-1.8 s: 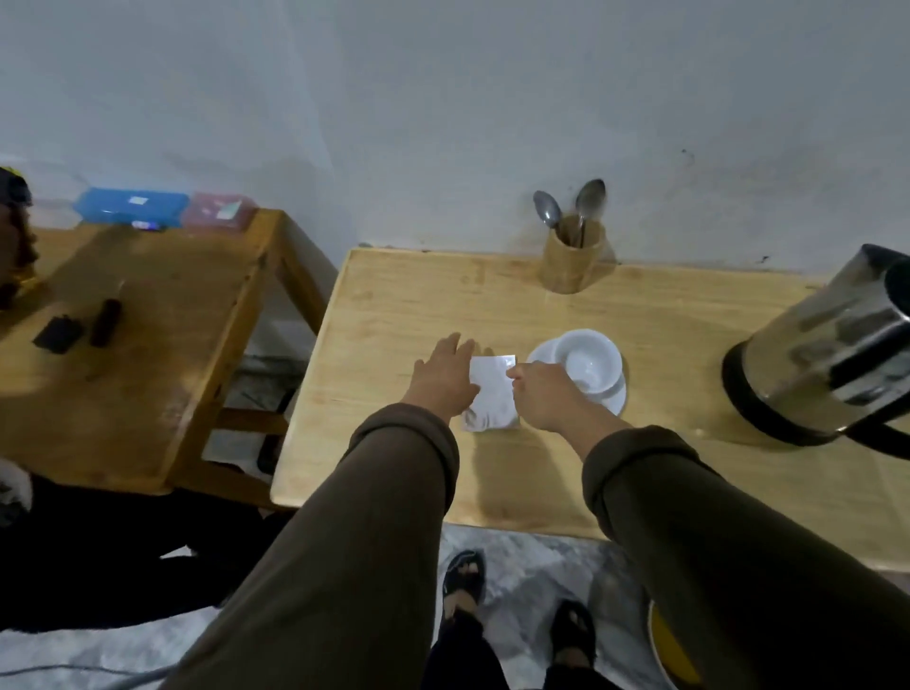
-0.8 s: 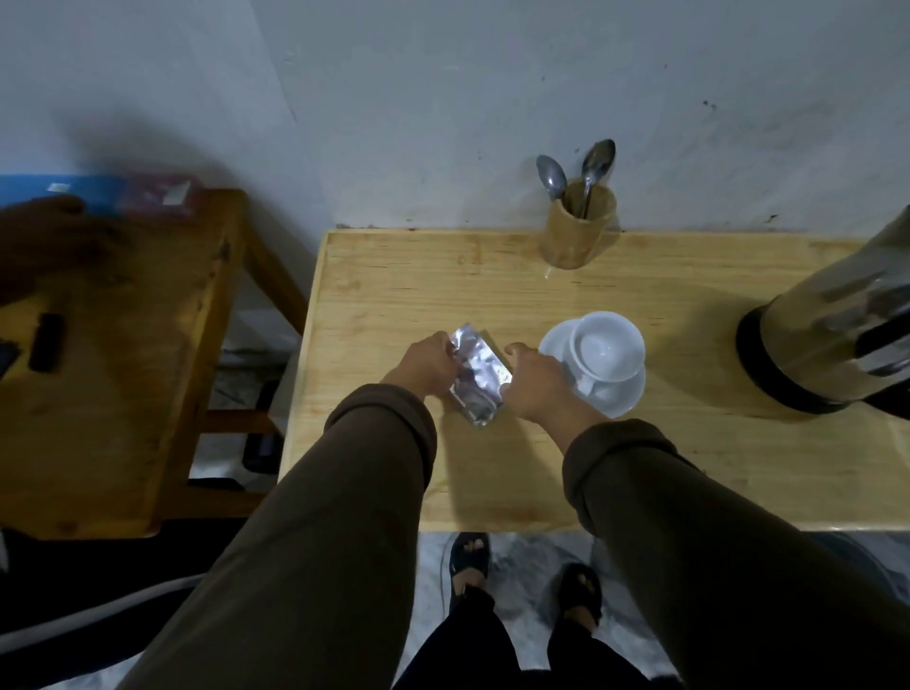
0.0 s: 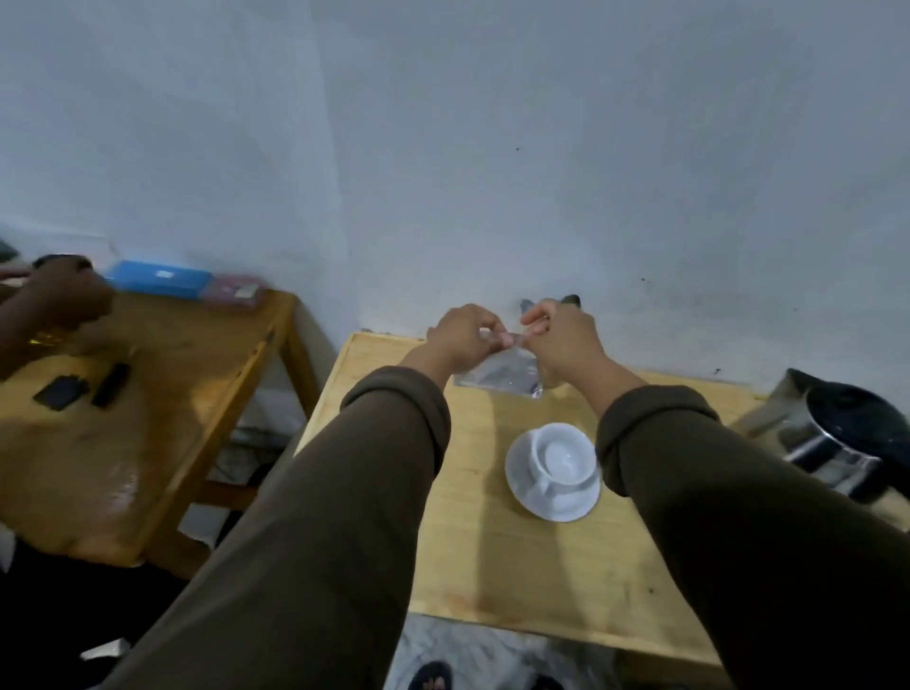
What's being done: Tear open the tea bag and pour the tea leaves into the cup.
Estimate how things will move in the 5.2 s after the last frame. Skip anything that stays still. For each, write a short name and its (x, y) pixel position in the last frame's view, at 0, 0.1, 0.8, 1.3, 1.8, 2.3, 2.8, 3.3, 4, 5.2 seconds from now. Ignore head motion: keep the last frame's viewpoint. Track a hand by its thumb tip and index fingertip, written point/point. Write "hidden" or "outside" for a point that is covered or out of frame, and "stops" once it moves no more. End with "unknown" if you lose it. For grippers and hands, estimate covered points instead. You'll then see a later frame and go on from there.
silver foil tea sachet: (502, 368) (512, 360) (570, 346) (583, 347) (599, 344) (579, 357) (584, 367) (563, 368) (567, 470) (582, 437)
left hand: (511, 339)/(503, 343) (513, 327)/(507, 336) (567, 299)/(566, 308) (568, 300)/(577, 318) (575, 299)/(594, 311) (565, 300)/(579, 312) (556, 323)/(576, 330) (524, 322)/(542, 328) (543, 427)/(550, 433) (533, 426)/(540, 428)
right hand: (528, 334)/(522, 321) (534, 327)/(534, 316) (577, 311)/(584, 308) (587, 310)/(588, 313) (615, 303)/(605, 306) (587, 314)/(586, 317) (588, 332)/(585, 334) (603, 348)/(607, 352) (582, 475)/(568, 455) (593, 445)/(613, 456)

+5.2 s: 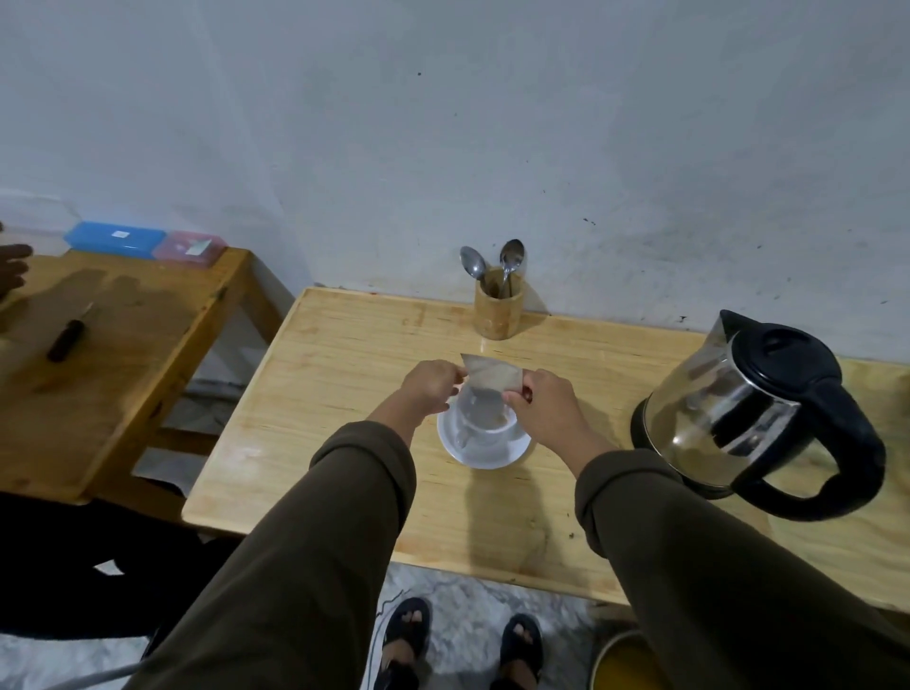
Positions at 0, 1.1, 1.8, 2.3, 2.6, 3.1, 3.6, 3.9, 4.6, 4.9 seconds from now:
silver foil tea sachet: (488, 384) (487, 370) (487, 372) (478, 371) (474, 372) (475, 365) (477, 374) (480, 378) (475, 365) (475, 371)
left hand: (452, 375)/(466, 377) (477, 384)/(474, 379) (481, 386)/(479, 377) (472, 384)/(468, 377) (480, 386)/(467, 382) (487, 392)/(475, 387) (479, 383)/(470, 397) (480, 388)/(478, 383) (479, 383)/(474, 372) (473, 384)/(470, 368)
right hand: (510, 392)/(522, 403) (514, 385)/(517, 388) (517, 375)/(527, 382) (502, 376)/(504, 381) (497, 381)/(512, 384) (505, 377)/(503, 373) (508, 384)/(509, 384) (501, 385)/(511, 394) (501, 377)/(502, 378) (506, 379)/(505, 385)

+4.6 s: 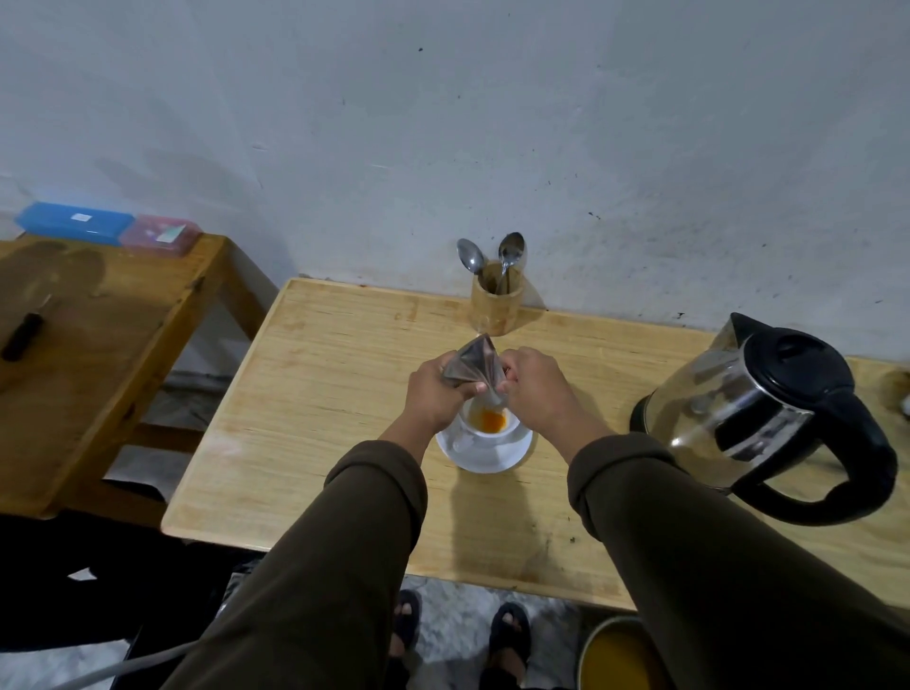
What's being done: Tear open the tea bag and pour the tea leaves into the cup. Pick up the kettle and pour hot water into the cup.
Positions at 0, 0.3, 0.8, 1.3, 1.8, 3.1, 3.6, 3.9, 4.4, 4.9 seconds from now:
silver foil tea sachet: (476, 367) (476, 373) (480, 379) (466, 369) (415, 377) (381, 420) (390, 425) stops
steel electric kettle with black handle: (756, 413) (756, 413) (756, 413) (756, 413) (756, 413) (756, 413) (732, 404) (711, 395) (704, 391) (663, 351)
left hand: (481, 386)/(474, 373) (475, 386)/(470, 369) (480, 387)/(478, 373) (447, 373)/(454, 367) (358, 379)/(387, 374) (429, 433)/(421, 399) (517, 484)/(475, 443) (533, 479)/(479, 440) (530, 476)/(500, 461) (486, 453)/(451, 436)
right hand: (504, 380)/(508, 384) (509, 382)/(510, 389) (507, 394)/(516, 401) (529, 374)/(537, 334) (416, 406)/(418, 405) (495, 399)/(488, 378) (774, 412)/(770, 382) (830, 454)/(870, 413) (836, 461)/(838, 442) (803, 368)/(795, 346)

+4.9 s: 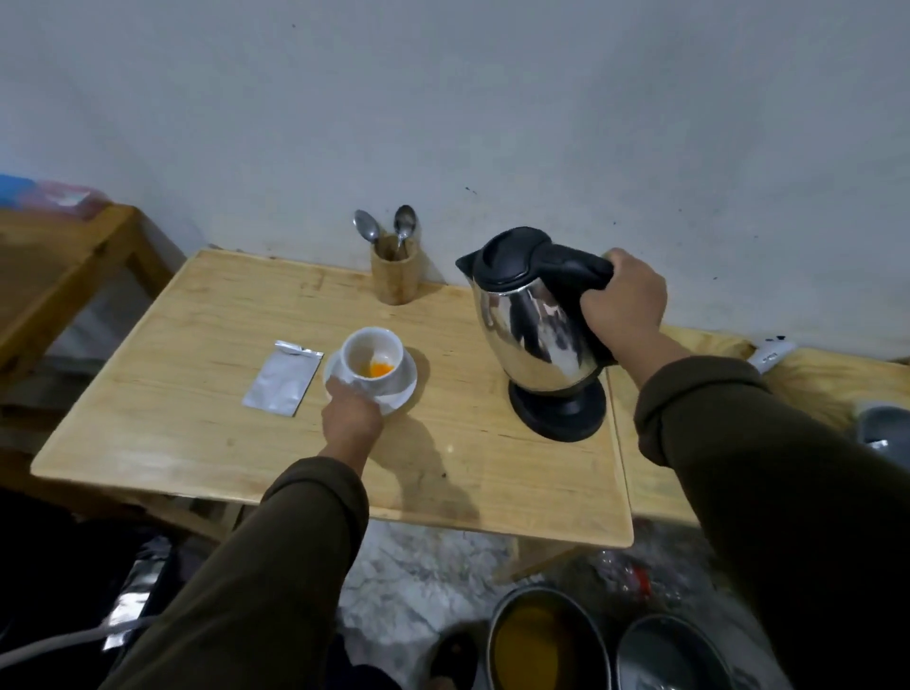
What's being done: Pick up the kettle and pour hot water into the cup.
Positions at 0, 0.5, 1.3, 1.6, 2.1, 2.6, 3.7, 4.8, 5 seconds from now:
steel electric kettle with black handle: (532, 310) (487, 343) (483, 342) (484, 341) (488, 342) (488, 342) (484, 341) (516, 338) (553, 337)
left hand: (361, 392)/(333, 380) (345, 385)/(336, 384) (342, 388)/(335, 387) (344, 387)/(336, 385) (346, 386)/(336, 382) (350, 387)/(337, 383) (350, 386)/(337, 384) (363, 411)/(338, 403) (372, 411)/(337, 395)
right hand: (598, 295)/(595, 279) (504, 293)/(500, 283) (473, 282)/(470, 269) (474, 284)/(470, 269) (478, 283)/(475, 269) (476, 282)/(475, 268) (474, 278)/(472, 266) (575, 315)/(579, 297) (618, 342)/(620, 323)

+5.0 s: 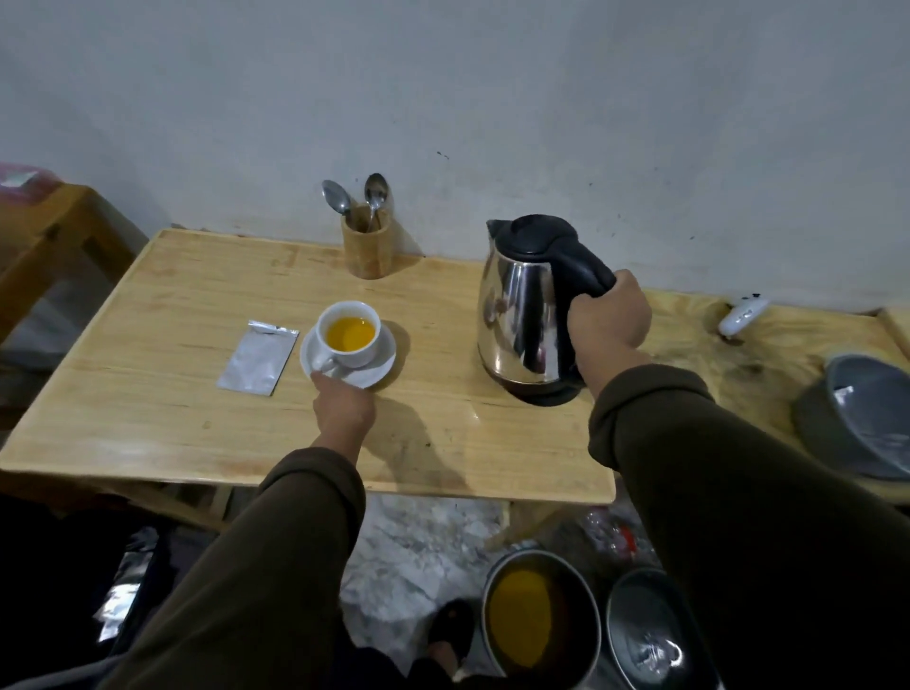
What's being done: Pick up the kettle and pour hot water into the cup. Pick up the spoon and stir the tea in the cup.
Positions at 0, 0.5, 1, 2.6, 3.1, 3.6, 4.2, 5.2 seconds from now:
steel electric kettle with black handle: (532, 303) (564, 311) (564, 316) (541, 303) stops
metal spoon: (344, 211) (344, 211) (344, 211) (344, 211) (344, 211) (346, 205) (334, 169) (352, 303)
left hand: (352, 385)/(315, 371) (369, 392)/(316, 368) (369, 382)/(310, 368) (327, 353)/(329, 366) (327, 355)/(332, 369) (326, 356)/(331, 364) (328, 352)/(330, 372) (326, 348)/(324, 368)
right hand: (595, 301)/(597, 282) (615, 341)/(623, 324) (612, 349)/(620, 335) (381, 215)/(376, 228) (358, 206)/(367, 218) (352, 209)/(360, 209) (343, 179)/(343, 180) (346, 292)/(350, 303)

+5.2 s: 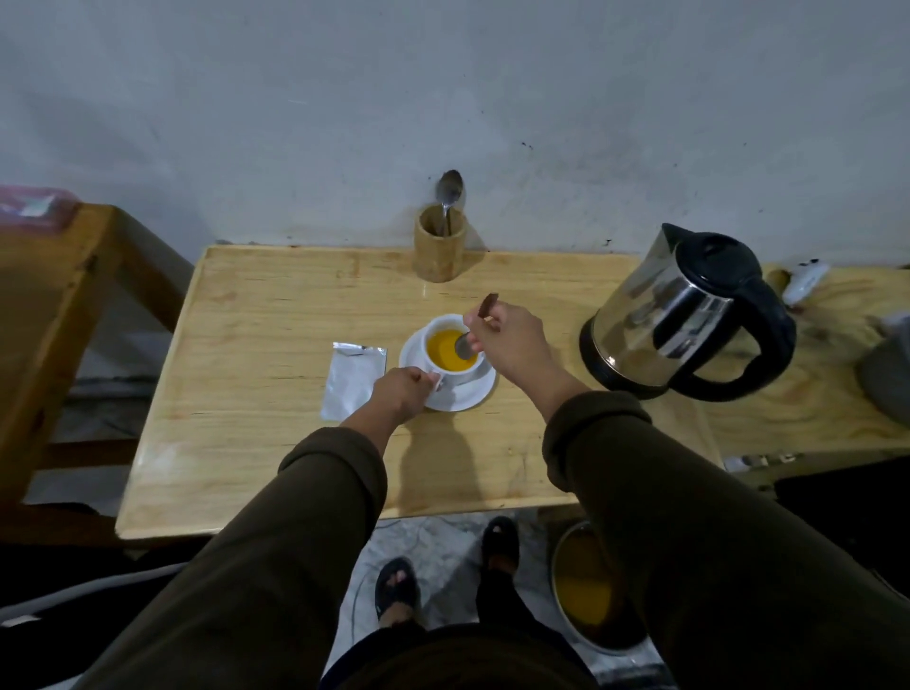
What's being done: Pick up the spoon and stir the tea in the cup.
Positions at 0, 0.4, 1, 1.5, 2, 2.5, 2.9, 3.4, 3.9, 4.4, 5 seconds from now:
metal spoon: (476, 324) (469, 332) (468, 336) (456, 330) (464, 327) (462, 337) (456, 329) (469, 327) (471, 332) (460, 335) (457, 337)

